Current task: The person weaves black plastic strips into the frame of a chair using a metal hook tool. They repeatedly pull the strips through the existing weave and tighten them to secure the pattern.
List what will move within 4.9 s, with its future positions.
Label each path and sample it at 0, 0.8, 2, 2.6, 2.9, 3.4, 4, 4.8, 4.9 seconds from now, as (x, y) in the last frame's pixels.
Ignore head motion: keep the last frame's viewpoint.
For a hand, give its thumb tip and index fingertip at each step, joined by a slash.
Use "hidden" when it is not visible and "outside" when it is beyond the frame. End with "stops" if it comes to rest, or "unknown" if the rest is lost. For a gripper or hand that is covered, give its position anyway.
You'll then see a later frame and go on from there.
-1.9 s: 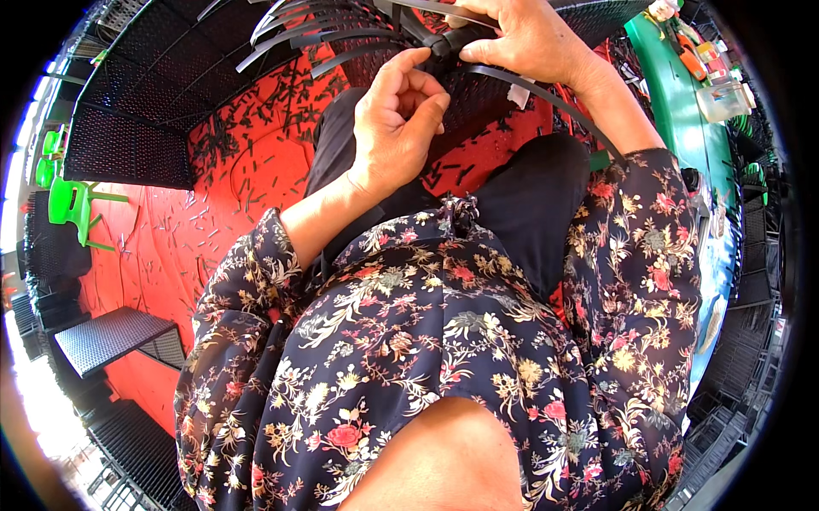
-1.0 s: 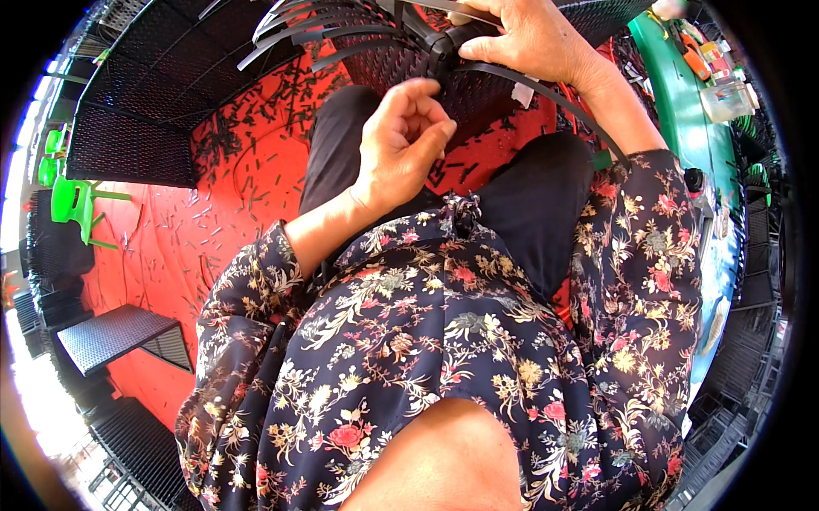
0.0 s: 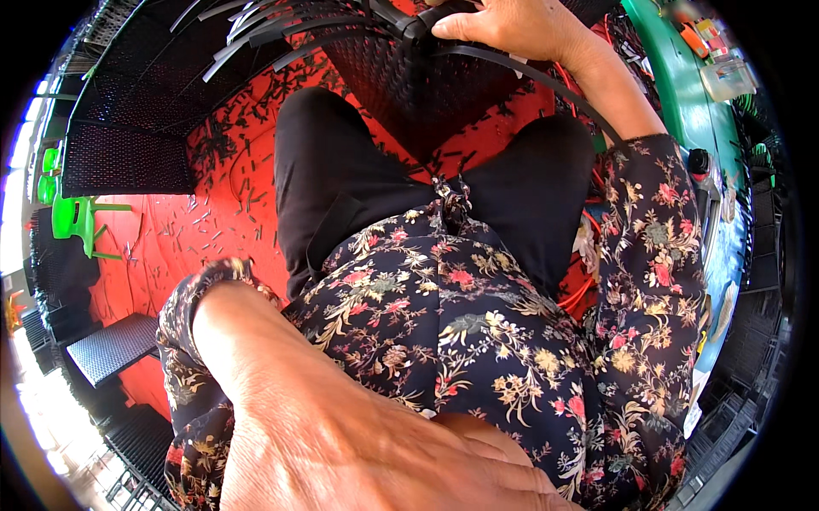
black woven chair: (416, 57) (455, 58) stops
metal hook tool: hidden hidden (464, 128) (509, 89) (463, 135) (456, 132) (457, 124) (466, 147) (487, 147)
left hand: outside (387, 151)/(387, 141) (431, 130)/(425, 127) (427, 80)/(430, 69) (425, 81)/(431, 77) (420, 100)/(424, 100) (380, 102)/(383, 97) (381, 124)/(378, 118) (400, 146)/(399, 136)
right hand: (445, 30)/outside outside (472, 144)/(456, 141) (486, 109)/(482, 106) (462, 142)/(449, 157) (454, 131)/(436, 148) (455, 121)/(435, 137) (459, 162)/(441, 151) (457, 174)/(454, 149)

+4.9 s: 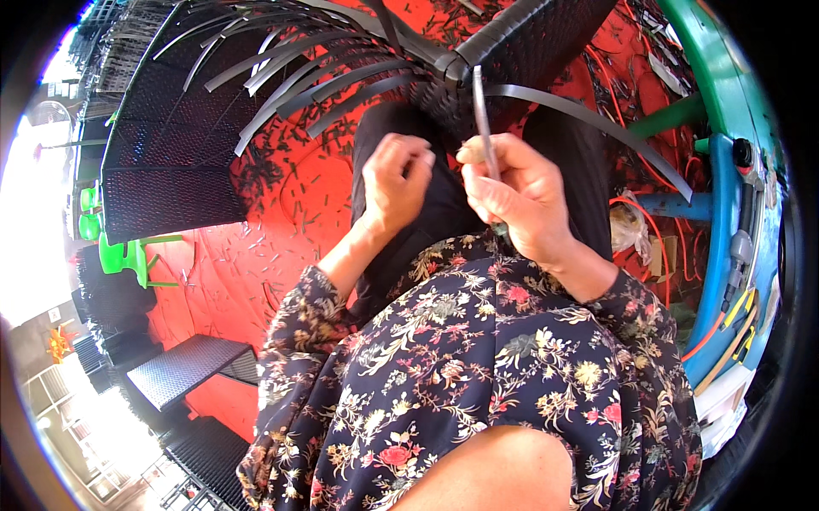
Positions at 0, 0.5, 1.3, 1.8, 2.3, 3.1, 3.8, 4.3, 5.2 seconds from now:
black woven chair: (450, 89) (460, 86) (441, 94) (445, 97) (450, 97) (455, 96) (477, 72) (477, 78) (483, 79)
metal hook tool: (489, 151) (604, 83) (585, 167) (582, 87) (521, 59) (526, 36) (555, 29) (641, 77) (660, 63)
long black plastic strip: (599, 121) (599, 121) (599, 121) (567, 70) hidden hidden (502, 41) (575, 64) (561, 115)
left hand: (426, 155)/(423, 146) (429, 75)/(459, 27) (407, 60)/(399, 43) (417, 69)/(400, 64) (421, 71)/(407, 62) (427, 65)/(409, 62) (453, 141)/(473, 110) (475, 103)/(458, 86) (466, 134)/(471, 90)
right hand: (465, 181)/(460, 158) (544, 98)/(539, 68) (542, 195)/(539, 173) (487, 101)/(518, 36) (476, 97)/(476, 41) (477, 79)/(499, 42) (497, 62)/(489, 23) (544, 78)/(544, 57) (607, 54)/(569, 27)

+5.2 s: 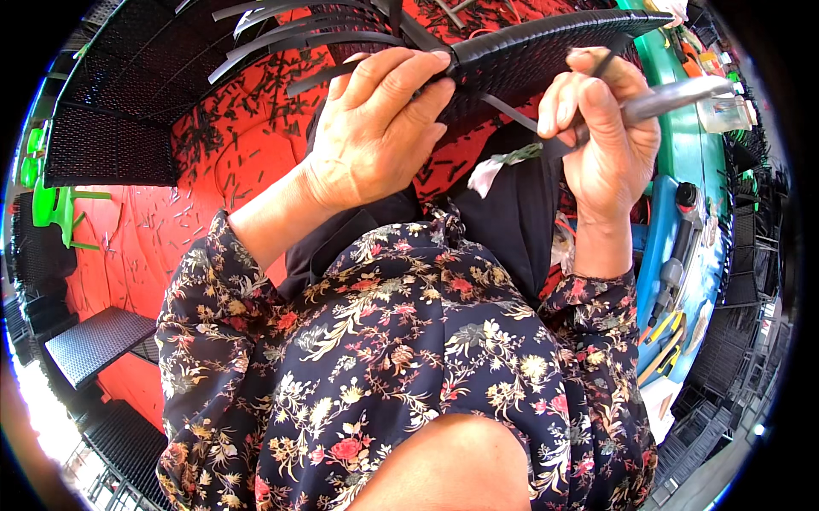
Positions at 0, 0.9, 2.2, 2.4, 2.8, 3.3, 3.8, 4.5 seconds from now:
black woven chair: (461, 79) (453, 79) (469, 87) (466, 88) (472, 88) (481, 86) (448, 72) (449, 86)
metal hook tool: (640, 109) (565, 109) (560, 96) (553, 90) (552, 88) (564, 82) (551, 66) (569, 66)
long black plastic strip: (537, 128) (498, 113) (594, 117) stops
left hand: (425, 128)/(448, 86) (471, 97)/(428, 78) (480, 103)/(459, 94) (475, 101)/(452, 97) (483, 101)/(457, 95) (473, 96)/(481, 50) (439, 87)/(441, 39) (423, 121)/(433, 87)
right hand: (597, 89)/(569, 58) (502, 116)/(496, 96) (600, 112)/(566, 70) (612, 120)/(571, 75) (612, 119)/(564, 69) (596, 123)/(567, 76) (577, 84)/(552, 39) (567, 83)/(550, 58)

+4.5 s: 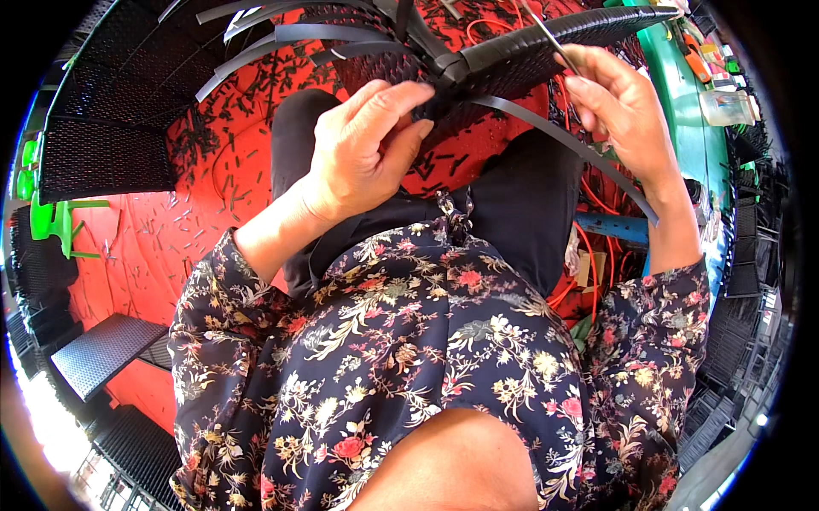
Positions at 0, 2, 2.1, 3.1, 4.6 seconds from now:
black woven chair: (448, 87) (455, 70) (459, 71) (481, 68) (452, 69)
long black plastic strip: (578, 147) (578, 147) (578, 147) (552, 87) (476, 45)
left hand: (421, 122)/(432, 88) (434, 104)/(413, 101) (435, 105)/(413, 102) (450, 95)/(467, 62) (427, 60)/(437, 43)
right hand: (568, 82)/(550, 56) (590, 154)/(594, 124) (579, 145)/(582, 115) (544, 81)/(553, 50) (457, 74)/(485, 26)

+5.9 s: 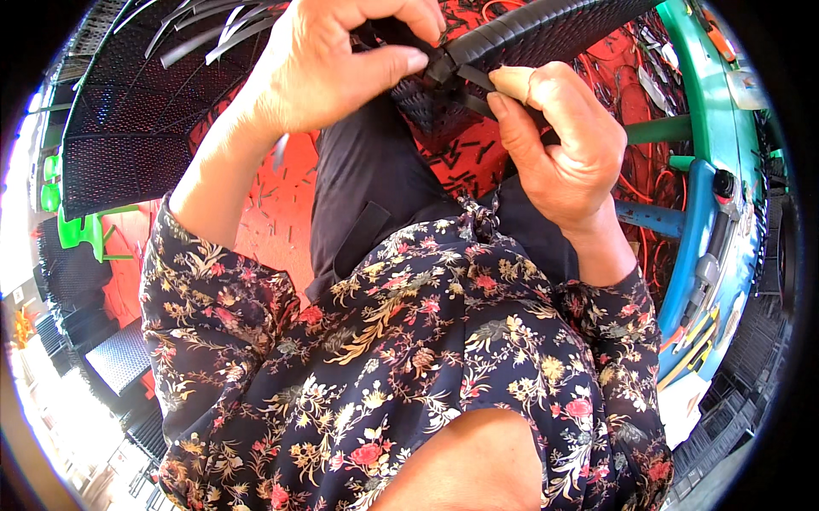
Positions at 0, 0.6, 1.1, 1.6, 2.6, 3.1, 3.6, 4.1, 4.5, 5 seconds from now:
black woven chair: (435, 84) (451, 91) (438, 98) (443, 90) (415, 77) (408, 83) (406, 89) stops
metal hook tool: hidden hidden hidden hidden hidden hidden (527, 119) (510, 117) (503, 114) (501, 123)
long black plastic strip: (484, 80) (482, 78) (463, 81) (460, 79) (508, 159) stops
left hand: (420, 72)/(425, 49) (425, 84)/(447, 63) (424, 91)/(432, 68) (428, 99)/(432, 76) (360, 72)/(371, 43) (396, 90)/(389, 56) (416, 98)/(409, 58) (416, 102)/(412, 57) (412, 99)/(405, 55) (413, 95)/(408, 54)
right hand: (493, 96)/(491, 80) (494, 88)/(492, 76) (481, 91)/(481, 74) (466, 92)/(469, 85) (618, 209)/(640, 192) (688, 322)/(699, 307) (605, 184)/(553, 117) (589, 171)/(513, 108) (580, 164)/(505, 106) (565, 172)/(510, 122)

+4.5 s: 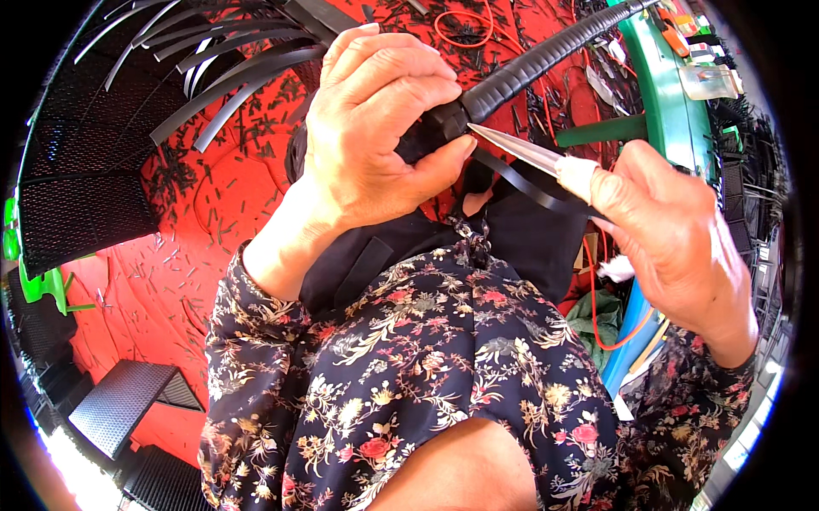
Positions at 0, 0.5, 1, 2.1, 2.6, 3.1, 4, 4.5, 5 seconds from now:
metal hook tool: (555, 165) (547, 171) (553, 169) (574, 159) (554, 165) (564, 163) (558, 171) (572, 210) (526, 218)
left hand: (450, 135)/(457, 86) (451, 131)/(460, 85) (449, 140)/(454, 95) (456, 128)/(453, 87) (456, 128)/(452, 88) (455, 134)/(460, 90) (454, 141)/(455, 95) (470, 140)/(476, 89) (450, 119)/(451, 73)
right hand: (619, 217)/(568, 165) (601, 221)/(565, 177) (622, 218)/(570, 168) (630, 196)/(607, 154) (624, 204)/(565, 158) (623, 204)/(590, 159) (625, 215)/(580, 170) (607, 234)/(565, 206) (562, 246)/(498, 235)

